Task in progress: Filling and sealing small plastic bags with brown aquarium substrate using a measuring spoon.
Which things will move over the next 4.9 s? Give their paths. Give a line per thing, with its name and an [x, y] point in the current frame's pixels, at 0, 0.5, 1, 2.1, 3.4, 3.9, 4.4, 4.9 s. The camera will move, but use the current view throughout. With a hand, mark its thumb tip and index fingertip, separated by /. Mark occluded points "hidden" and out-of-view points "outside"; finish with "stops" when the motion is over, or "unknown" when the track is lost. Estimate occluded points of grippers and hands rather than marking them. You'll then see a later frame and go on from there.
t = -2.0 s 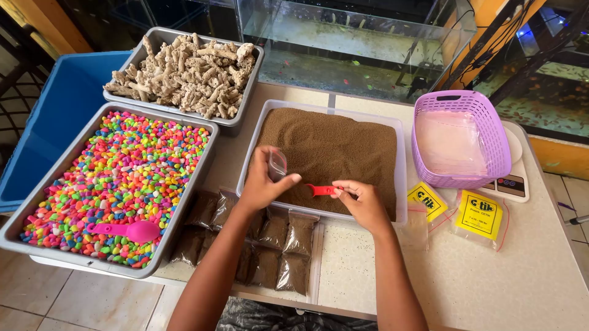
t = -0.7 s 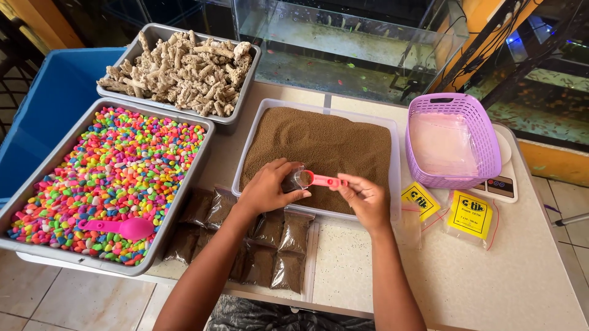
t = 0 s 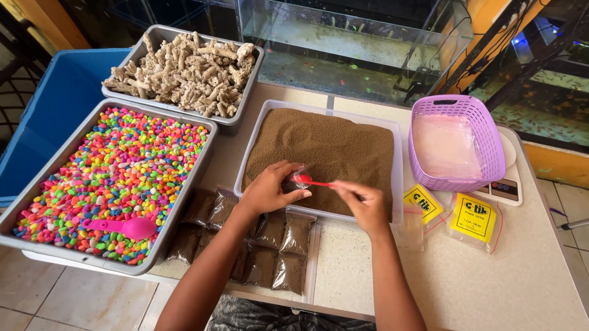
red measuring spoon: [318, 183] [322, 185] [323, 191] [337, 174] [327, 176] [319, 188] [322, 192] [328, 185]
small clear zip bag: [295, 180] [264, 161] [273, 160] [297, 178] [296, 176] [261, 158] [269, 156] [274, 157]
left hand: [308, 195]/[303, 168] [255, 159]/[270, 145] [286, 170]/[276, 148] [306, 192]/[301, 164] [303, 190]/[302, 164] [253, 153]/[265, 142] [268, 156]/[271, 142] [284, 166]/[274, 140]
right hand: [339, 191]/[334, 183] [340, 190]/[336, 178] [338, 192]/[335, 184] [360, 180]/[359, 169] [354, 191]/[352, 181] [336, 192]/[329, 182] [337, 192]/[333, 184] [346, 184]/[344, 177]

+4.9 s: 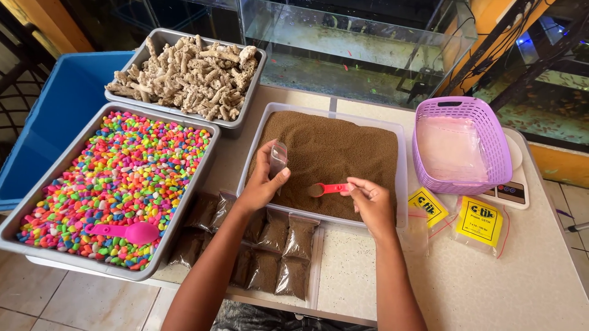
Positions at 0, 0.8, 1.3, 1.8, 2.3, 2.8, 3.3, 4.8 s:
red measuring spoon: [331, 188] [340, 176] [335, 182] [324, 190] [314, 189] [335, 176] [329, 188] [338, 181]
small clear zip bag: [277, 160] [301, 178] [302, 181] [304, 182] [304, 184] [288, 167] [271, 164] [284, 163]
left hand: [287, 169]/[277, 143] [313, 198]/[300, 163] [314, 200]/[302, 165] [314, 203]/[308, 166] [312, 205]/[306, 166] [298, 181]/[291, 160] [265, 160]/[279, 150] [290, 175]/[286, 149]
right hand: [350, 187]/[348, 180] [361, 186]/[362, 174] [357, 192]/[355, 179] [340, 200]/[338, 186] [338, 201]/[333, 194] [360, 187]/[357, 179] [343, 195]/[336, 183] [358, 183]/[358, 175]

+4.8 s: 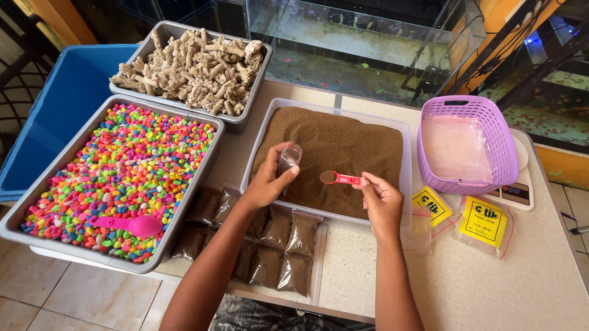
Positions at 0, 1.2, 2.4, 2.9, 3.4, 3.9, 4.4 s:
red measuring spoon: [343, 178] [330, 184] [336, 176] [328, 189] [332, 189] [338, 181] [344, 174]
small clear zip bag: [289, 159] [306, 178] [285, 159] [270, 153] [275, 154] [286, 158] [297, 165]
left hand: [295, 171]/[291, 145] [317, 195]/[312, 162] [291, 166]/[288, 142] [265, 154]/[275, 135] [276, 156]/[278, 137] [289, 172]/[285, 139] [303, 178]/[298, 148]
right hand: [363, 180]/[363, 173] [352, 195]/[351, 181] [362, 185]/[358, 175] [345, 194]/[336, 184] [348, 189]/[344, 180] [358, 186]/[357, 177] [368, 180]/[368, 171]

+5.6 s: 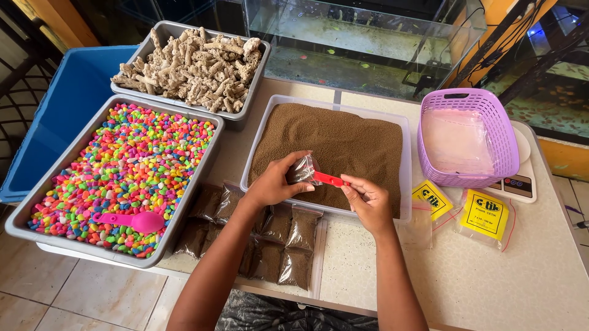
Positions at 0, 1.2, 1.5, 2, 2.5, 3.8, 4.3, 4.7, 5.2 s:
red measuring spoon: [325, 178] [331, 172] [343, 170] [337, 172] [336, 179] [334, 181] stops
small clear zip bag: [303, 171] [299, 168] [294, 162] [287, 159] [282, 157] [281, 154] [292, 162] [291, 166] [288, 165]
left hand: [311, 192]/[310, 154] [310, 187]/[305, 150] [307, 175]/[295, 152] [299, 167]/[286, 154] [292, 159]/[286, 150] [298, 165]/[279, 142] [305, 181]/[296, 146] [310, 181]/[303, 166] [301, 174]/[302, 156]
right hand: [345, 189]/[343, 177] [357, 182]/[358, 175] [363, 179]/[367, 180] [354, 182]/[351, 175] [351, 187]/[356, 164] [347, 187]/[345, 176] [341, 188]/[340, 177] [340, 189]/[339, 178] [347, 184]/[347, 173]

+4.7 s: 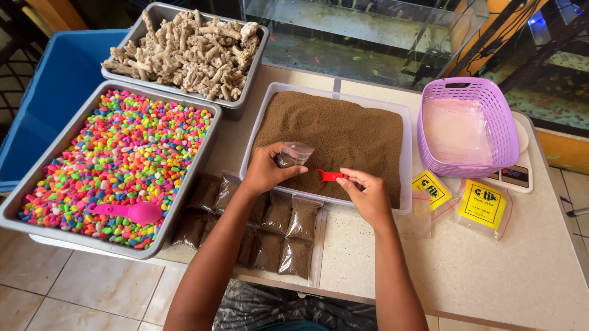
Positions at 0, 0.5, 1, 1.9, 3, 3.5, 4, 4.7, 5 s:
red measuring spoon: [332, 177] [334, 173] [340, 164] [340, 157] [340, 153] [343, 164] [355, 163] [341, 172] [343, 168]
left hand: [312, 171]/[305, 156] [302, 164]/[303, 146] [303, 164]/[304, 155] [307, 173]/[298, 154] [289, 171]/[288, 135] [300, 166]/[293, 134] [296, 156]/[288, 131] [299, 159]/[291, 136] [303, 165]/[293, 142]
right hand: [340, 179]/[339, 169] [348, 174]/[348, 163] [358, 170]/[361, 161] [364, 165]/[367, 156] [364, 163]/[363, 154] [360, 171]/[357, 162] [370, 169]/[367, 161] [355, 174]/[355, 165] [360, 170]/[362, 162]

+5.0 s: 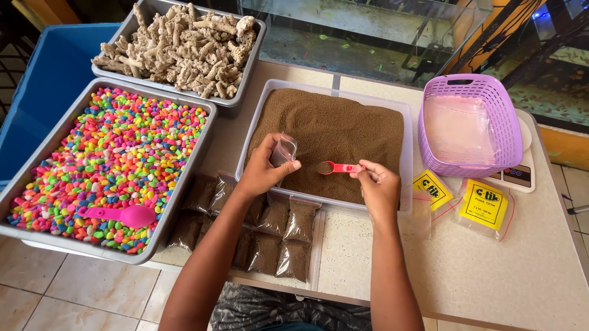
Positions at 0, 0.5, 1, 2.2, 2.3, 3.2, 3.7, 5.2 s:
red measuring spoon: [341, 167] [346, 163] [351, 156] [314, 152] [315, 152] [355, 169] [345, 179] [338, 145]
small clear zip bag: [283, 153] [282, 153] [287, 158] [295, 157] [295, 157] [284, 149] [280, 152] [290, 158]
right hand: [358, 170]/[360, 162] [364, 165]/[367, 159] [374, 161]/[376, 154] [339, 156]/[337, 144] [340, 158]/[337, 148] [374, 172]/[371, 163] [362, 181]/[360, 171] [364, 148]/[366, 140]

